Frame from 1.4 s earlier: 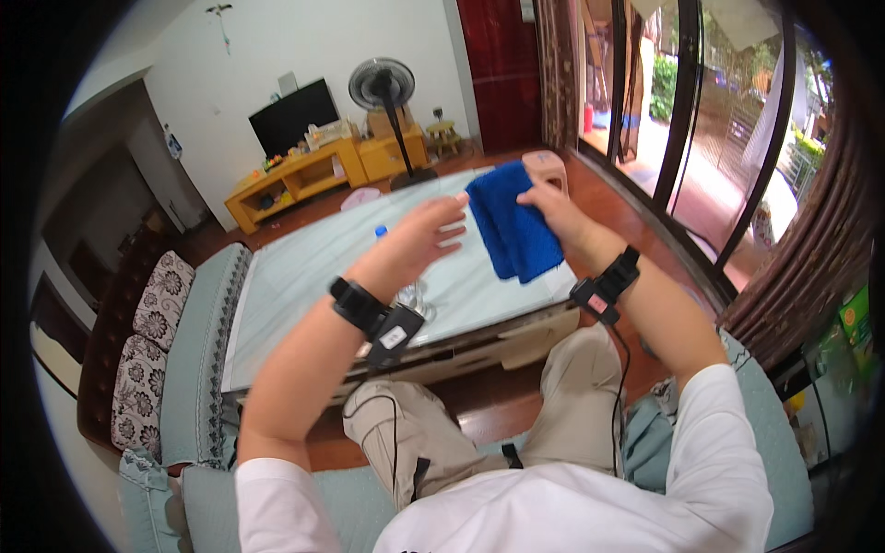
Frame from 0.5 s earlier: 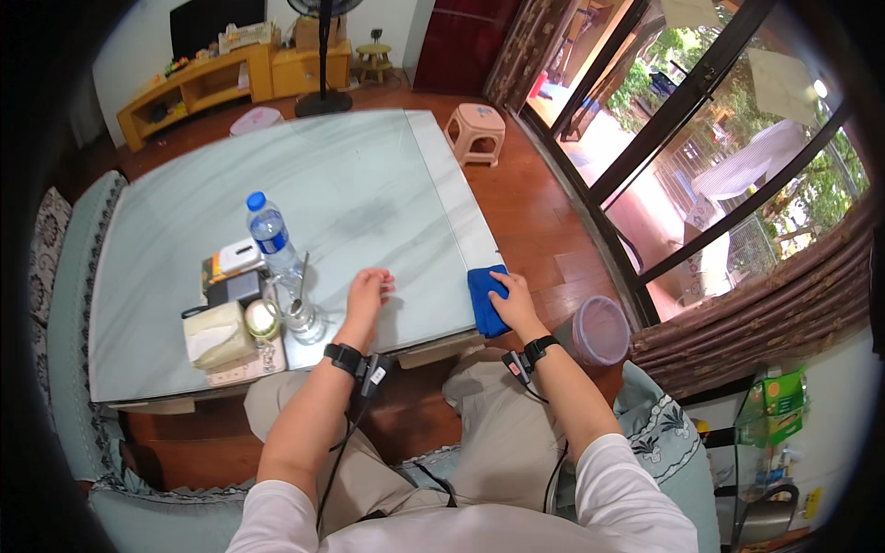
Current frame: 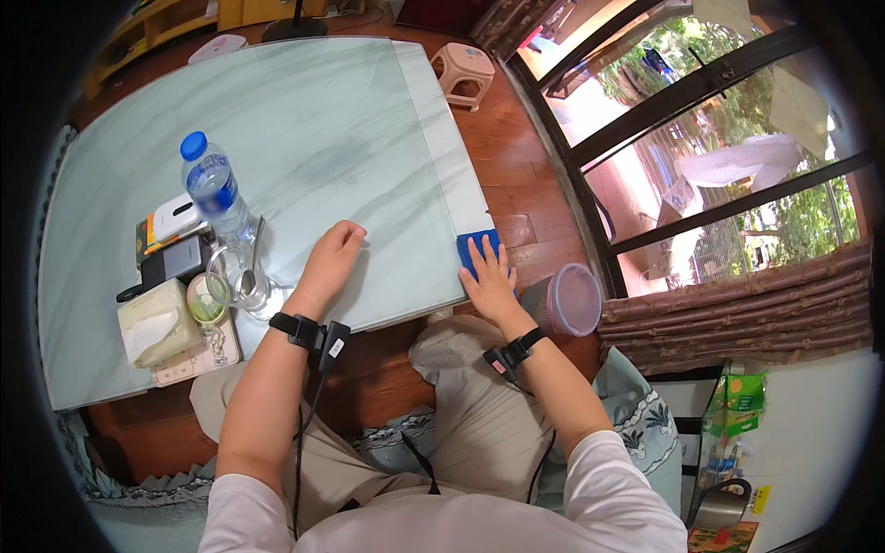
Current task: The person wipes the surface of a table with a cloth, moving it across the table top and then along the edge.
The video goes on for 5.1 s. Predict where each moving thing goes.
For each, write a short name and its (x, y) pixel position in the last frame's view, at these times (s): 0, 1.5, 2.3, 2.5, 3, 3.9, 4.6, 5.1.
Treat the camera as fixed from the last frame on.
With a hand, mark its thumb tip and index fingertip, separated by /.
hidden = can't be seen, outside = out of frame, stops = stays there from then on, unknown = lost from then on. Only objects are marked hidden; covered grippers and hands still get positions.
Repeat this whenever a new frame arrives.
blue folded cloth: (480, 257) (455, 124) (462, 166) (463, 174) (468, 205) (460, 127) (476, 220) (487, 250)
left hand: (359, 231)/(358, 236) (391, 267)/(389, 260) (376, 259)/(376, 246) (377, 262)/(377, 249) (383, 279)/(382, 262) (398, 283)/(396, 265) (386, 267)/(386, 251) (379, 262)/(381, 247)
right hand: (461, 272)/(472, 242) (435, 123)/(447, 102) unknown

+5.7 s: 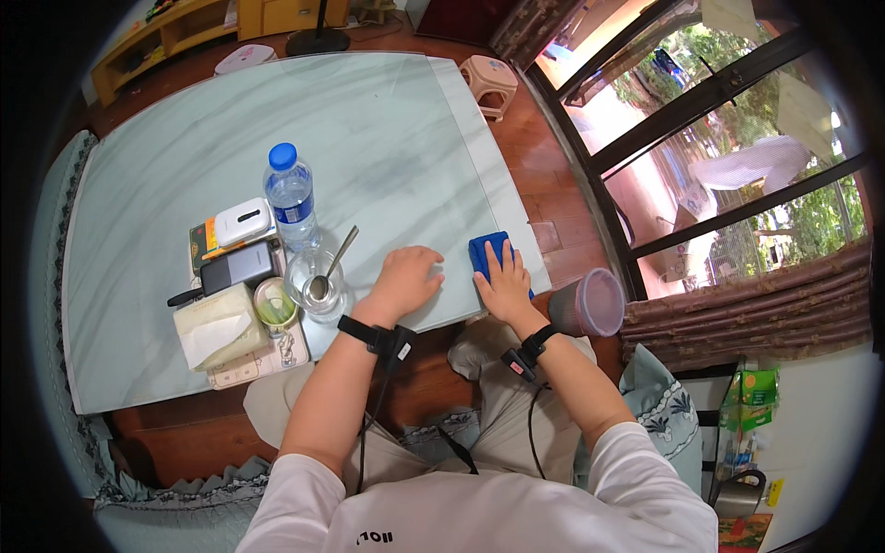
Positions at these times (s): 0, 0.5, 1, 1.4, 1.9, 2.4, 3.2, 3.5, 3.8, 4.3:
blue folded cloth: (494, 263) (477, 216) (460, 163) (458, 143) (464, 186) (484, 281) (463, 164) (457, 142) (456, 132) (460, 176)
left hand: (439, 277)/(438, 260) (438, 285)/(430, 260) (443, 291)/(433, 268) (441, 289)/(432, 267) (425, 263)/(421, 260) (422, 259)/(415, 263) (433, 270)/(427, 265) (434, 276)/(427, 267) (434, 272)/(426, 265) (429, 269)/(422, 260)
right hand: (477, 276)/(490, 243) (463, 229)/(473, 197) (446, 171)/(457, 144) (441, 147)/(454, 122) (455, 199)/(460, 167) (476, 303)/(478, 266) (448, 172)/(458, 141) (440, 148)/(452, 120) (439, 139)/(452, 112) (449, 193)/(456, 161)

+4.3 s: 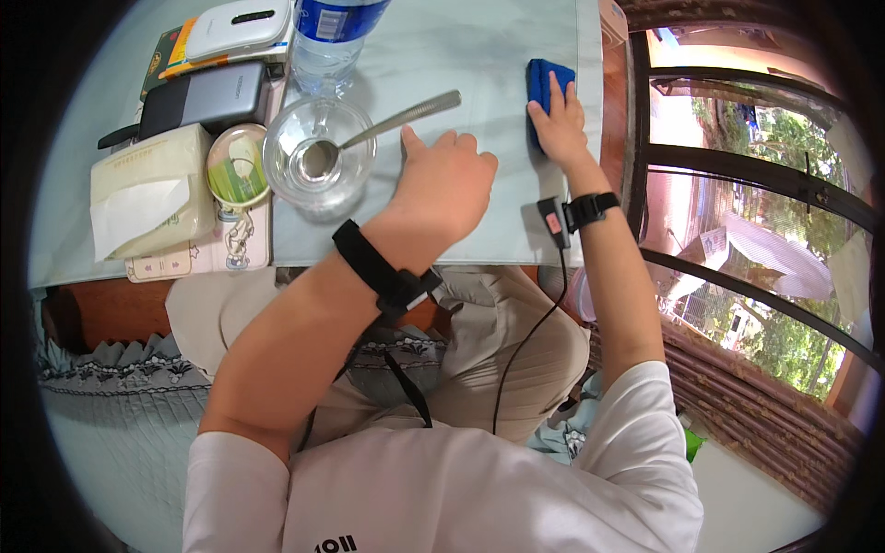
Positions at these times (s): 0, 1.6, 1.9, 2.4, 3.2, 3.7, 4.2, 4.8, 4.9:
blue folded cloth: (550, 94) (535, 59) (546, 42) (540, 48) (506, 210) (510, 111) (515, 38) (520, 32) (518, 48)
left hand: (478, 188)/(473, 170) (474, 200)/(475, 182) (469, 203)/(474, 191) (466, 195)/(477, 185) (460, 205)/(463, 190) (454, 199)/(469, 175) (452, 204)/(460, 190) (453, 195)/(462, 182) (452, 184)/(458, 170)
right hand: (528, 104)/(553, 75) (513, 59)/(542, 36) (524, 36)/(549, 18) (524, 51)/(545, 29) (475, 238)/(498, 196) (483, 128)/(505, 88) (495, 43)/(518, 19) (502, 40)/(524, 19) (498, 61)/(519, 34)

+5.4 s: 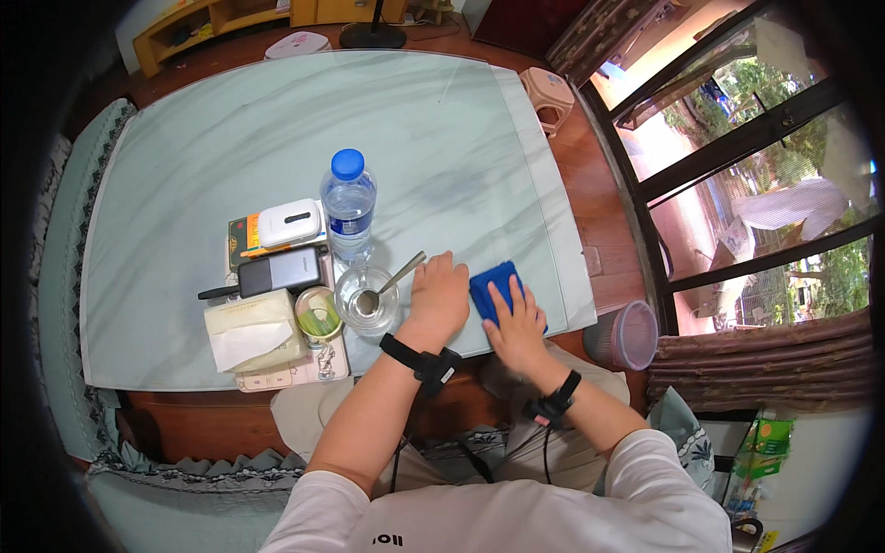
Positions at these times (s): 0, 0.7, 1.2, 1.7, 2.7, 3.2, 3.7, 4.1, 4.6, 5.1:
blue folded cloth: (501, 296) (489, 241) hidden hidden (496, 312) (486, 267) (469, 200) (463, 170) (467, 218) (472, 274)
left hand: (455, 287)/(459, 270) (459, 296)/(461, 269) (477, 305)/(475, 277) (472, 308)/(469, 277) (445, 291)/(450, 264) (445, 294)/(451, 262) (456, 308)/(464, 277) (460, 312)/(469, 285) (454, 307)/(465, 284) (433, 328)/(438, 295)
right hand: (488, 325)/(493, 286) (477, 268)/(479, 227) unknown

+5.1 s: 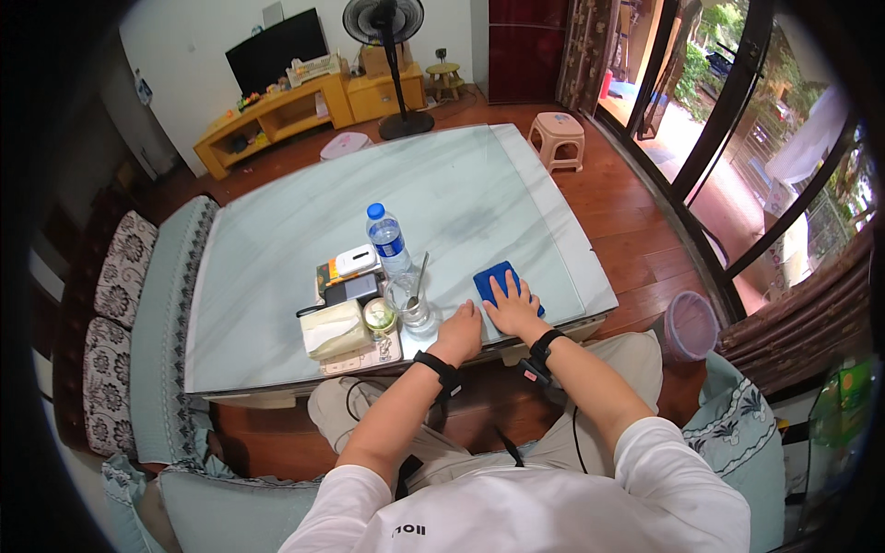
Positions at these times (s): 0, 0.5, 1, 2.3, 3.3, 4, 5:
blue folded cloth: (501, 288) (493, 312) (483, 298) (454, 210) (475, 320) (453, 232) (450, 227)
left hand: (474, 333)/(476, 308) (513, 348)/(506, 309) (516, 329)/(498, 287) (487, 228)/(469, 208) (510, 359)/(498, 321) (493, 251)/(470, 228) (485, 247)/(469, 224)
right hand: (487, 305)/(495, 278) (507, 304)/(501, 296) (540, 284)/(545, 291) (536, 294)/(545, 304) (542, 280)/(551, 290) (539, 291)/(551, 300) (539, 291)/(550, 300)

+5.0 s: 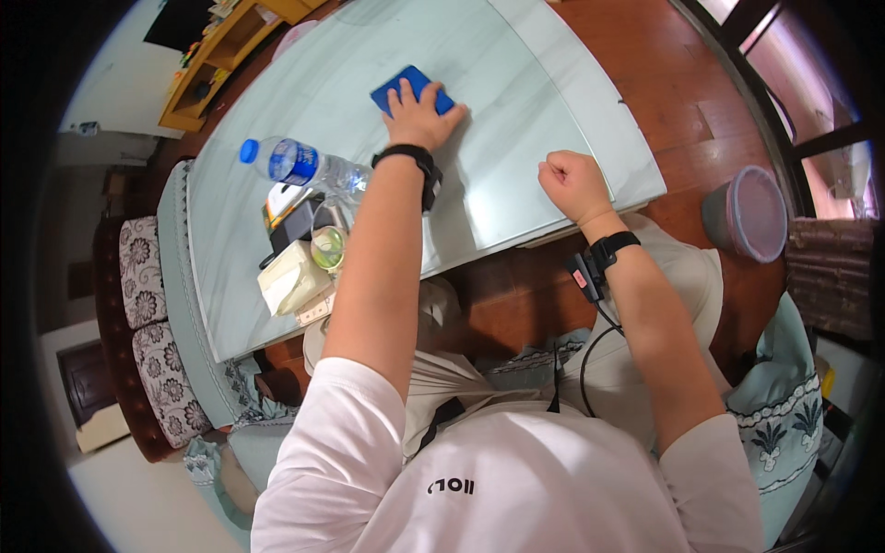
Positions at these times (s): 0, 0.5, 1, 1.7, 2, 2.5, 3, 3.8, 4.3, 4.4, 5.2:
blue folded cloth: (411, 97) (435, 198) (428, 199) (394, 94) (378, 76) (394, 92) (439, 181) (452, 222) (451, 224) (451, 222) (445, 214)
left hand: (465, 111)/(438, 85) (485, 230)/(465, 189) (481, 226)/(462, 187) (438, 96)/(418, 81) (423, 75)/(403, 62) (438, 95)/(419, 79) (480, 215)/(469, 173) (483, 263)/(483, 219) (479, 261)/(483, 219) (482, 258)/(484, 214) (310, 272)/(308, 264)
right hand: (546, 170)/(565, 182) (548, 158)/(568, 170) (551, 152)/(569, 165) (549, 172)/(567, 184) (542, 174)/(559, 187) (539, 175)/(553, 186) (545, 157)/(561, 166) (539, 170)/(548, 170) (538, 167)/(549, 165) (536, 170)/(549, 167) (403, 262)/(402, 244)

